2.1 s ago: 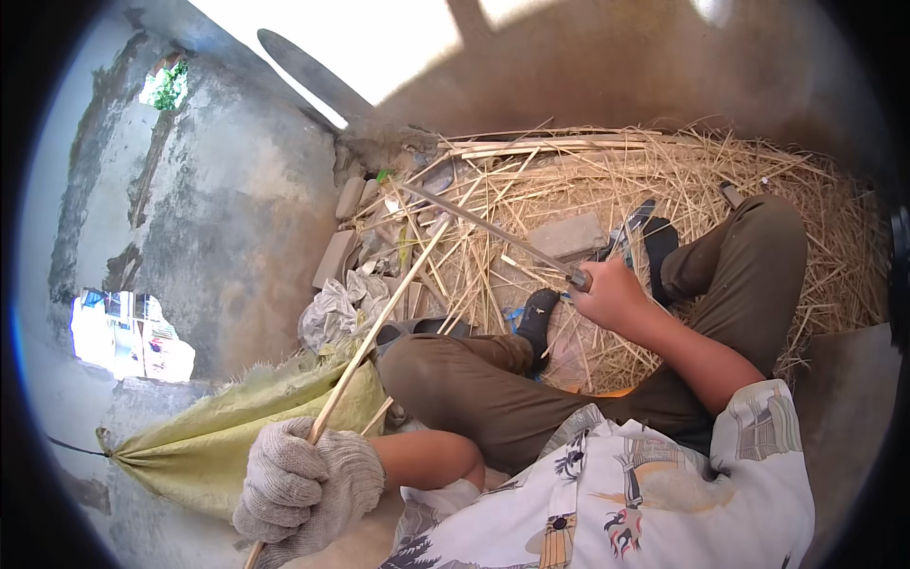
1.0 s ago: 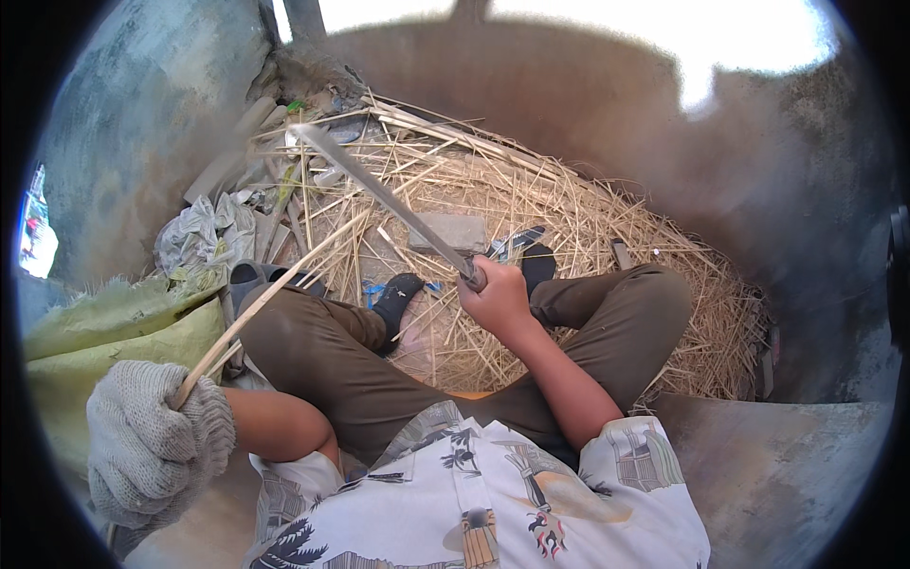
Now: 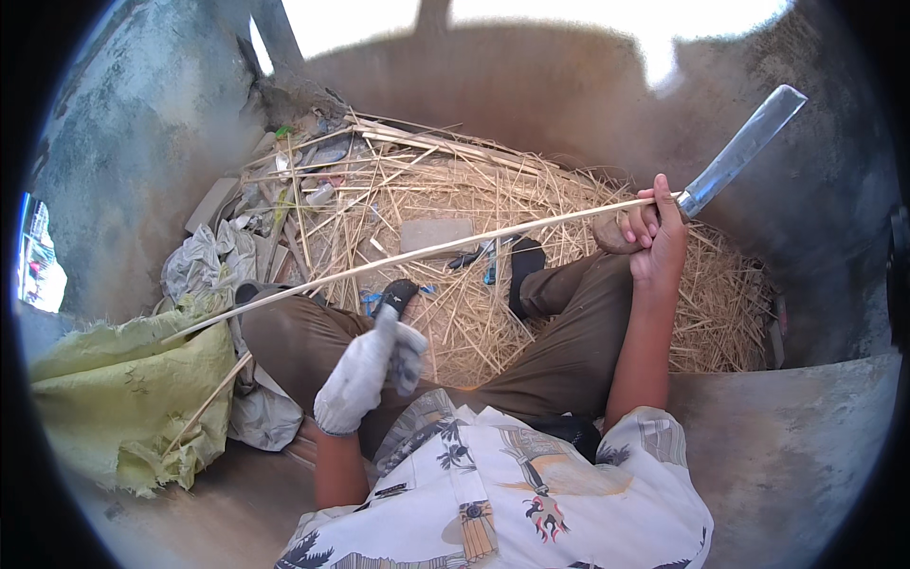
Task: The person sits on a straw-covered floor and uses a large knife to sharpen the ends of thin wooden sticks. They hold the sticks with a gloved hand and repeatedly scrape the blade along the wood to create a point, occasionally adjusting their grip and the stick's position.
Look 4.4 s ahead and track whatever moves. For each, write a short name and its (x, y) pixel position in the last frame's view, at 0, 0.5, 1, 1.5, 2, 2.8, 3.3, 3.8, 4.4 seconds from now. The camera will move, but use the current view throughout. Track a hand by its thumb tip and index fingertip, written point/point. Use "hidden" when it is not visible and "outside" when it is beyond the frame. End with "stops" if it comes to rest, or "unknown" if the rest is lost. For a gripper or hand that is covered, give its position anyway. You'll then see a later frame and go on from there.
large steel machete: (711, 176) (730, 173) (650, 230) (539, 308) (529, 309) (531, 310) (553, 290) (570, 288) (658, 266)
thin bamboo stick: (412, 256) (541, 318) (549, 286) (562, 286) (516, 327) (480, 359) (530, 352) stops
left hand: (395, 315)/(419, 349) (451, 424)/(436, 408) (511, 330)/(507, 358) (518, 331)/(508, 358) (488, 364)/(480, 375) (417, 431)/(415, 431) (502, 380)/(513, 371) (517, 376)/(516, 372) (507, 380)/(495, 381)
right hand: (665, 177)/(648, 196) (681, 183)/(668, 205) (628, 329)/(641, 346) (566, 396)/(595, 401) (566, 395)/(595, 398) (567, 397)/(596, 401) (580, 378)/(607, 381) (584, 374)/(606, 381) (635, 342)/(640, 357)

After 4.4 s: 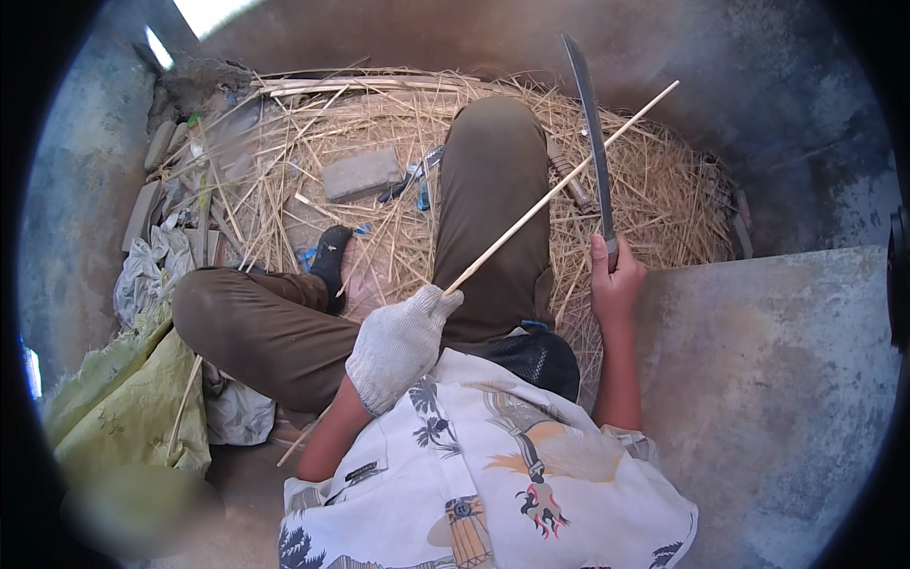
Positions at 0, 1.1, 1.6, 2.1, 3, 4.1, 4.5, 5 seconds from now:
large steel machete: (599, 154) (683, 133) (527, 148) (522, 149) (546, 117) (602, 109) (525, 149) (535, 116)
thin bamboo stick: (472, 269) (452, 256) (494, 204) (492, 210) (490, 215) (463, 241) (466, 242) (463, 225)
left hand: (451, 306)/(439, 309) (403, 342)/(413, 316) (475, 238)/(485, 220) (486, 230)/(475, 231) (487, 235)/(470, 244) (453, 267)/(440, 276) (460, 269)/(452, 267) (455, 248)/(447, 249)
right hand: (588, 239)/(598, 256) (658, 195)/(642, 220) (560, 234)/(581, 243) (560, 227)/(578, 235) (562, 207)/(574, 221) (600, 179)/(611, 195) (571, 230)/(582, 236) (563, 206)/(572, 214)

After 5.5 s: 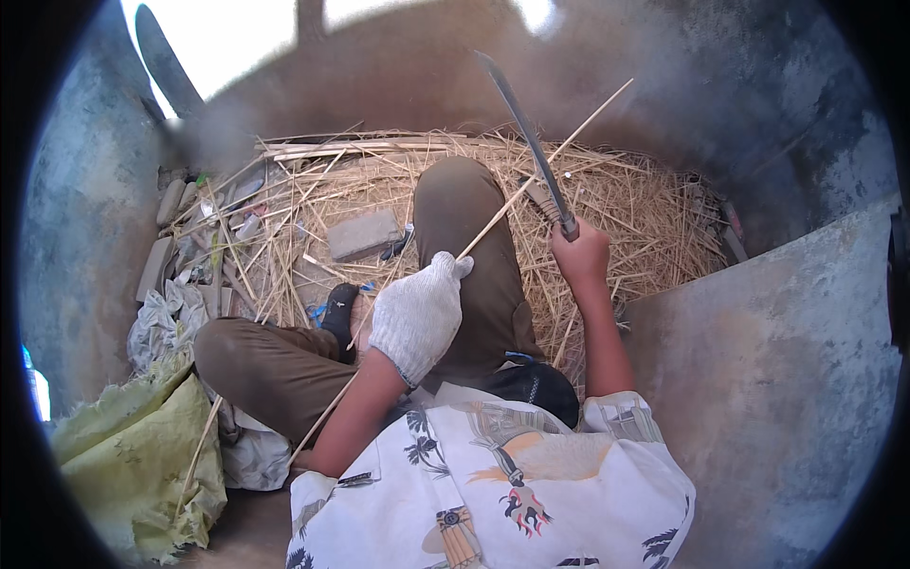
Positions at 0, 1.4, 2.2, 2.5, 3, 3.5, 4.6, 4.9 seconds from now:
large steel machete: (536, 148) (474, 151) (480, 149) (504, 138) (491, 151) (527, 122) (599, 115) (499, 171)
thin bamboo stick: (458, 262) (444, 251) (441, 252) (442, 251) (445, 247) (445, 246) (433, 266) (454, 251)
left hand: (461, 273)/(446, 280) (464, 246)/(457, 249) (460, 246)/(452, 251) (463, 245)/(451, 251) (460, 247)/(452, 251) (461, 246)/(447, 254) (441, 272)/(432, 274) (446, 271)/(448, 262)
right hand: (555, 234)/(563, 240) (519, 220)/(528, 227) (529, 219)/(542, 226) (535, 214)/(544, 220) (548, 209)/(556, 210) (549, 193)/(558, 206) (600, 179)/(604, 193) (559, 224)/(568, 229)

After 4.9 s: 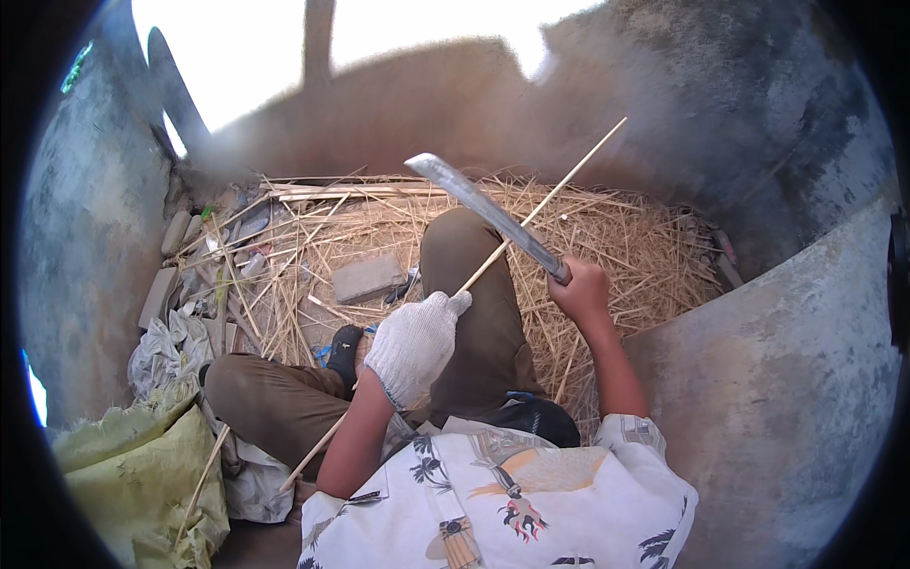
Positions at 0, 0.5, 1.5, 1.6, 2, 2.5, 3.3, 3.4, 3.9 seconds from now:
large steel machete: (498, 218) (498, 207) (520, 174) (520, 173) (544, 153) (563, 163) (503, 202) (482, 231) (519, 199)
right hand: (556, 267)/(565, 271) (553, 265)/(562, 269) (562, 230)/(569, 236) (563, 226)/(569, 233) (574, 207)/(580, 216) (575, 229)/(580, 236) (553, 253)/(564, 259) (556, 253)/(568, 258) (565, 251)/(576, 259)

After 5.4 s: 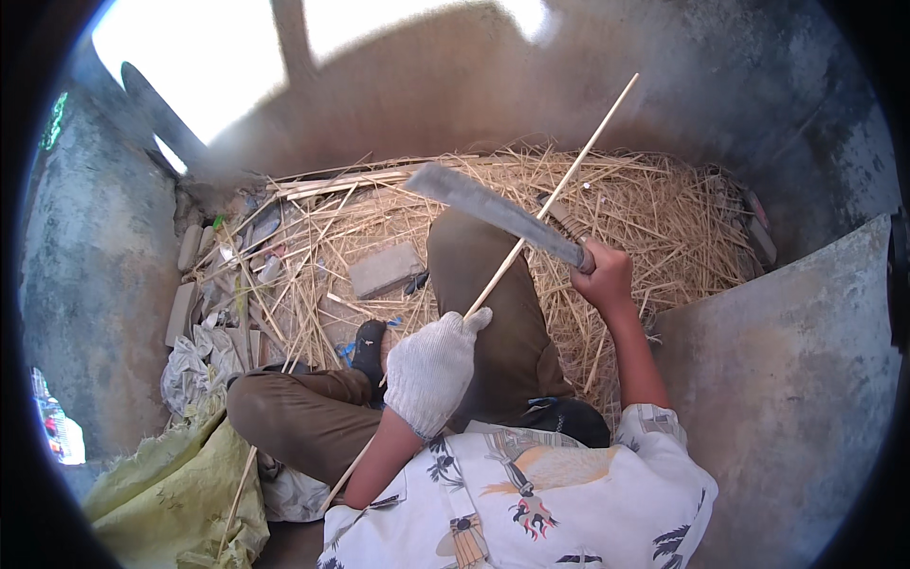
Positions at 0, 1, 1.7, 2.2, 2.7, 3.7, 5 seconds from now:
large steel machete: (508, 216) (490, 236) (543, 172) (544, 193) (598, 157) (537, 220) (492, 213)
thin bamboo stick: (486, 293) (477, 301) (464, 315) (457, 320) (467, 312) (450, 328) (477, 287)
left hand: (465, 334)/(474, 323) (470, 325)/(458, 337) (448, 345)/(453, 332) (437, 353)/(442, 340) (443, 354)/(452, 340) (419, 372)/(430, 357) (454, 340)/(463, 320)
right hand: (577, 257)/(587, 260) (564, 263)/(579, 266) (584, 230)/(593, 237) (590, 228)/(602, 238) (598, 226)/(603, 234) (596, 250)/(609, 254) (525, 296)/(544, 305)

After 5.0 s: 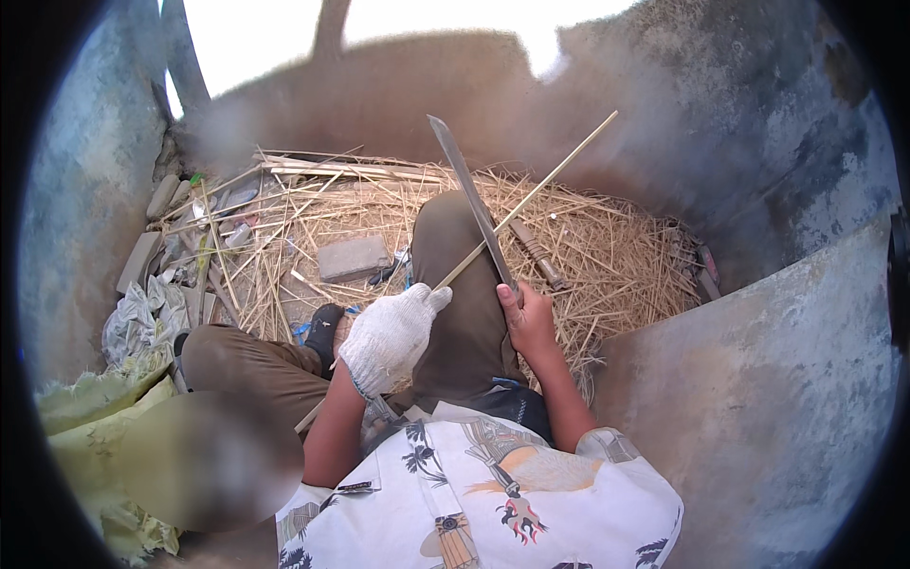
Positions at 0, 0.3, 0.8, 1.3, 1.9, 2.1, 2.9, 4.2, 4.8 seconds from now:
large steel machete: (479, 212) (452, 229) (456, 231) (462, 236) (441, 241) (433, 244) (437, 242) (448, 237) (497, 228)
thin bamboo stick: (458, 270) (454, 257) (451, 256) (449, 261) (430, 273) (428, 273) (409, 291) (304, 345) (285, 284)
left hand: (429, 316)/(439, 300) (437, 292)/(439, 281) (440, 278)/(437, 276) (429, 293)/(436, 284) (389, 327)/(389, 329) (383, 332)/(384, 333) (335, 378)/(328, 383) (174, 458)/(161, 478) (182, 437)/(170, 465)
right hand: (498, 287)/(510, 303) (496, 303)/(515, 307) (496, 311)/(512, 303) (493, 312)/(513, 310) (483, 318)/(507, 313) (480, 320)/(506, 315) (483, 318)/(509, 313) (484, 319)/(509, 314) (506, 319)/(519, 321)

